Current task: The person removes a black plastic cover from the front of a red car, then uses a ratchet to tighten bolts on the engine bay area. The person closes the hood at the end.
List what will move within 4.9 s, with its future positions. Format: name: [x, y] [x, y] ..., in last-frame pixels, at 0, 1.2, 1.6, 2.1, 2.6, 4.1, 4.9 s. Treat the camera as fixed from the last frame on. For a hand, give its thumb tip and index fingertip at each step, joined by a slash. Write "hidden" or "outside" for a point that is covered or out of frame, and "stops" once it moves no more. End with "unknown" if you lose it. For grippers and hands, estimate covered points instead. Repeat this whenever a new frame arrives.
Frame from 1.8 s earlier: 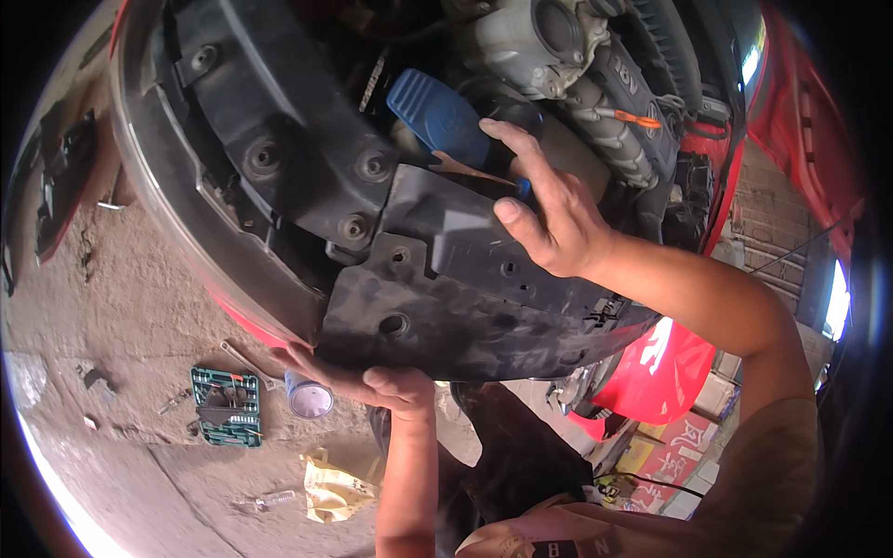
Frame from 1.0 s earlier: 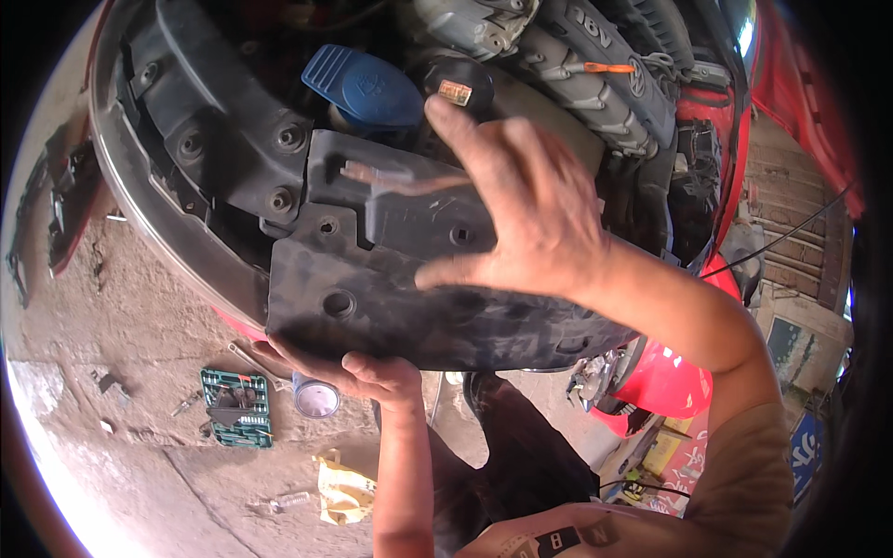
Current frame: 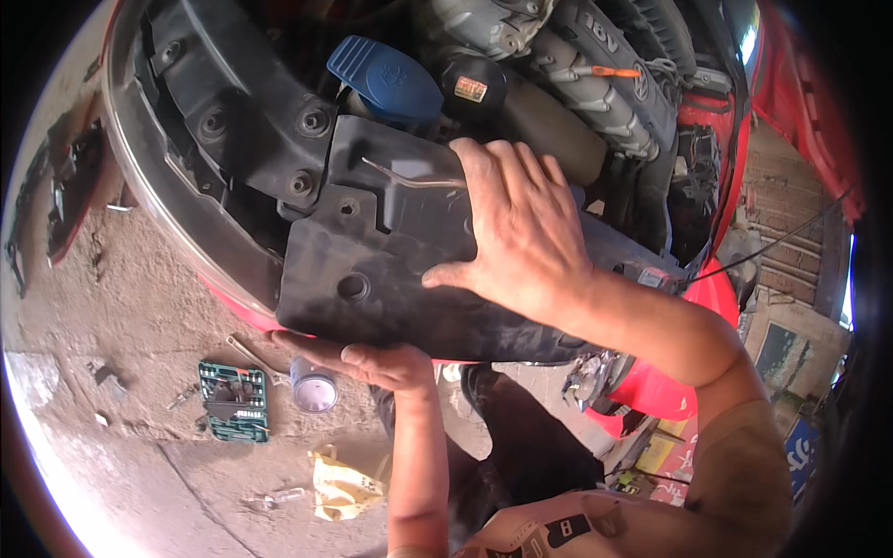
blue-handled trim clip pry tool: [449, 183] [505, 143] [514, 159] [501, 153] [483, 137] [408, 366] [397, 380]
left hand: [348, 349]/[275, 335] [335, 336]/[256, 317] [286, 306]/[291, 247] [289, 313]/[294, 245] [289, 320]/[293, 232] [371, 502]/[369, 499] [309, 527]/[308, 523]
right hand: [445, 281]/[457, 150] [471, 199]/[482, 119] [472, 202]/[478, 131] [463, 206]/[469, 139] [458, 178]/[462, 120] [395, 404]/[384, 382] [399, 412]/[406, 390]

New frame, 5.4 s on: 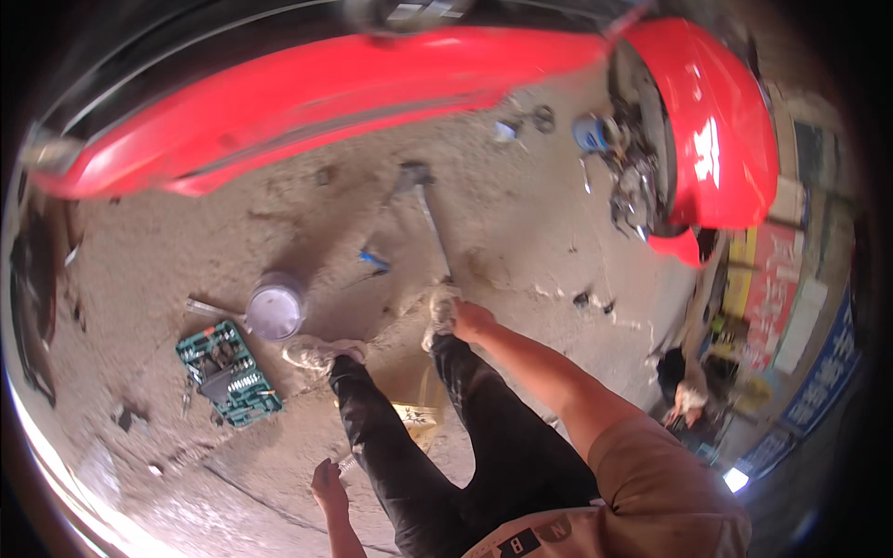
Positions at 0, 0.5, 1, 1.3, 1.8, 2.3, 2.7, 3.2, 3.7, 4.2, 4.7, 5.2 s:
ratchet wrench with extension bar: [585, 174] [585, 174] [585, 174] [585, 174] [585, 174] [568, 182] [584, 175] [674, 159] [654, 152] [669, 159] [657, 181] [646, 201]
left hand: [332, 464]/[331, 458] [442, 395]/[434, 388] [349, 425]/[344, 421] [343, 410]/[339, 408] [496, 335]/[489, 332] [548, 281]/[536, 278] [576, 270]/[566, 256] [641, 198]/[628, 193] [612, 194]/[609, 207] [639, 192]/[643, 208] [628, 210]/[632, 225] [630, 212]/[627, 212]
right hand: [449, 322]/[455, 302] [533, 310]/[537, 305] [514, 310]/[516, 303] [545, 268]/[547, 265] [569, 210]/[572, 206] [561, 199]/[563, 195] [575, 207]/[572, 202] [641, 192]/[629, 194] [582, 70]/[576, 80] [592, 23]/[564, 15] [589, 12]/[563, 11] [596, 154]/[581, 162]

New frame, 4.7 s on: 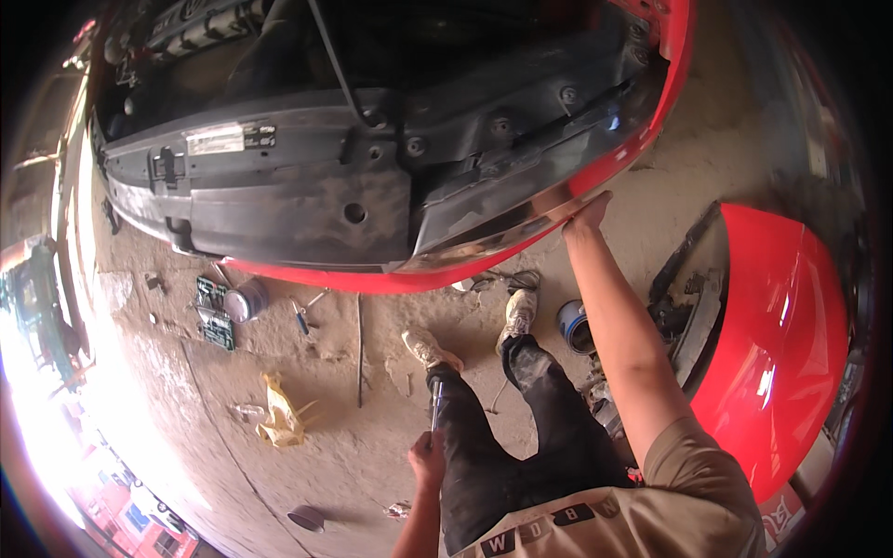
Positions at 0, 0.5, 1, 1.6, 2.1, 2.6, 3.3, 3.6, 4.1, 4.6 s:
ratchet wrench with extension bar: [433, 435] [390, 440] [312, 459] [219, 415] [172, 320] [218, 290] [239, 301] stops
small black plastic cover piece: hidden hidden [207, 314] [207, 314] [207, 314] [207, 314] [208, 328] [212, 342] [210, 336] [208, 336]
left hand: [436, 430]/[438, 442] [423, 432]/[429, 430] [351, 473]/[335, 456] [258, 426]/[254, 424] [191, 343]/[190, 349] [220, 347]/[222, 356] [222, 323]/[229, 331] [225, 339]/[232, 349] [222, 335]/[225, 348] [219, 320]/[223, 322]
right hand: [609, 189]/[585, 175] [450, 367]/[456, 361] [340, 458]/[348, 437] [226, 423]/[234, 419] [180, 327]/[186, 328] [215, 289]/[213, 294] [234, 306]/[236, 308] [231, 305]/[232, 308] stops

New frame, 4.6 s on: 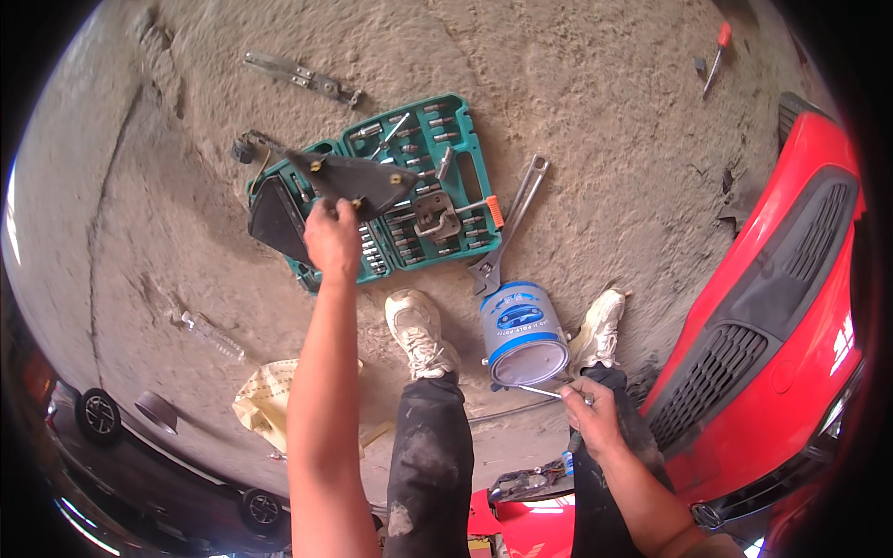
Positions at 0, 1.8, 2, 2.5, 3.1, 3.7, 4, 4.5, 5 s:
ratchet wrench with extension bar: [582, 399] [591, 430] [634, 510] outside hidden hidden hidden hidden hidden
black triangular plastic panel with brass clips: [357, 183] [328, 214] [328, 214] [328, 214] hidden hidden hidden hidden hidden
left hand: [340, 201]/[336, 204] [471, 317]/[471, 314] [563, 476]/[571, 466] [761, 542]/[758, 533] unknown
right hand: [563, 391]/[563, 402] [573, 420]/[562, 409] [620, 513]/[610, 494] outside/[758, 551] unknown

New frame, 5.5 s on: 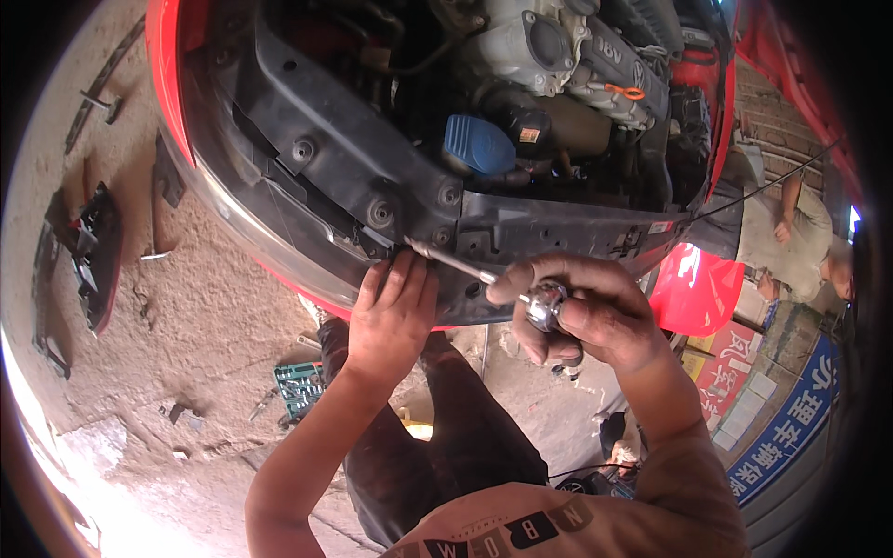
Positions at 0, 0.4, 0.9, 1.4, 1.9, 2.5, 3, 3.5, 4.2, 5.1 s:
ratchet wrench with extension bar: [548, 307] [534, 265] [517, 269] [496, 272] [470, 284] [466, 280] [503, 236] [510, 264] [513, 251] [493, 262]
right hand: [576, 304]/[492, 281] [561, 258]/[472, 231] [561, 254]/[488, 185] [541, 259]/[479, 190] [491, 291]/[420, 202] [486, 244]/[440, 223] [445, 251]/[413, 208] [482, 261]/[433, 203] [484, 275]/[457, 191] [523, 232]/[457, 201]

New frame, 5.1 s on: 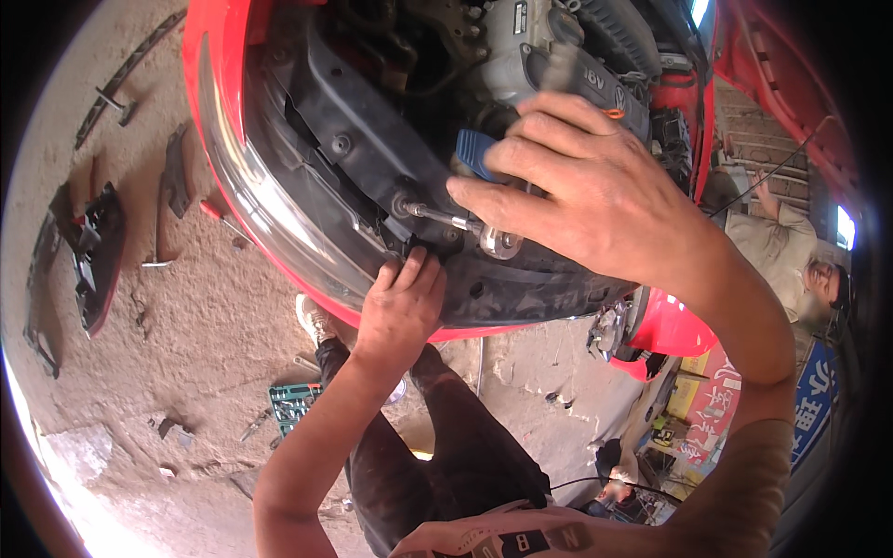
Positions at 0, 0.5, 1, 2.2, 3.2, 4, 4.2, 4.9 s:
ratchet wrench with extension bar: [504, 234] [491, 217] [507, 227] [469, 213] [440, 201] [458, 193] [476, 141] [527, 146]
left hand: [434, 321]/[439, 267] [437, 314]/[442, 267] [437, 302]/[442, 268] [443, 301]/[448, 269] [440, 299]/[445, 268] [431, 301]/[438, 267] stops
right hand: [527, 211]/[475, 183] [511, 220]/[480, 176] [513, 208]/[470, 158] [488, 239]/[489, 204] [450, 199]/[491, 182] [457, 195]/[486, 179] [459, 225]/[483, 204] [447, 202]/[467, 204]

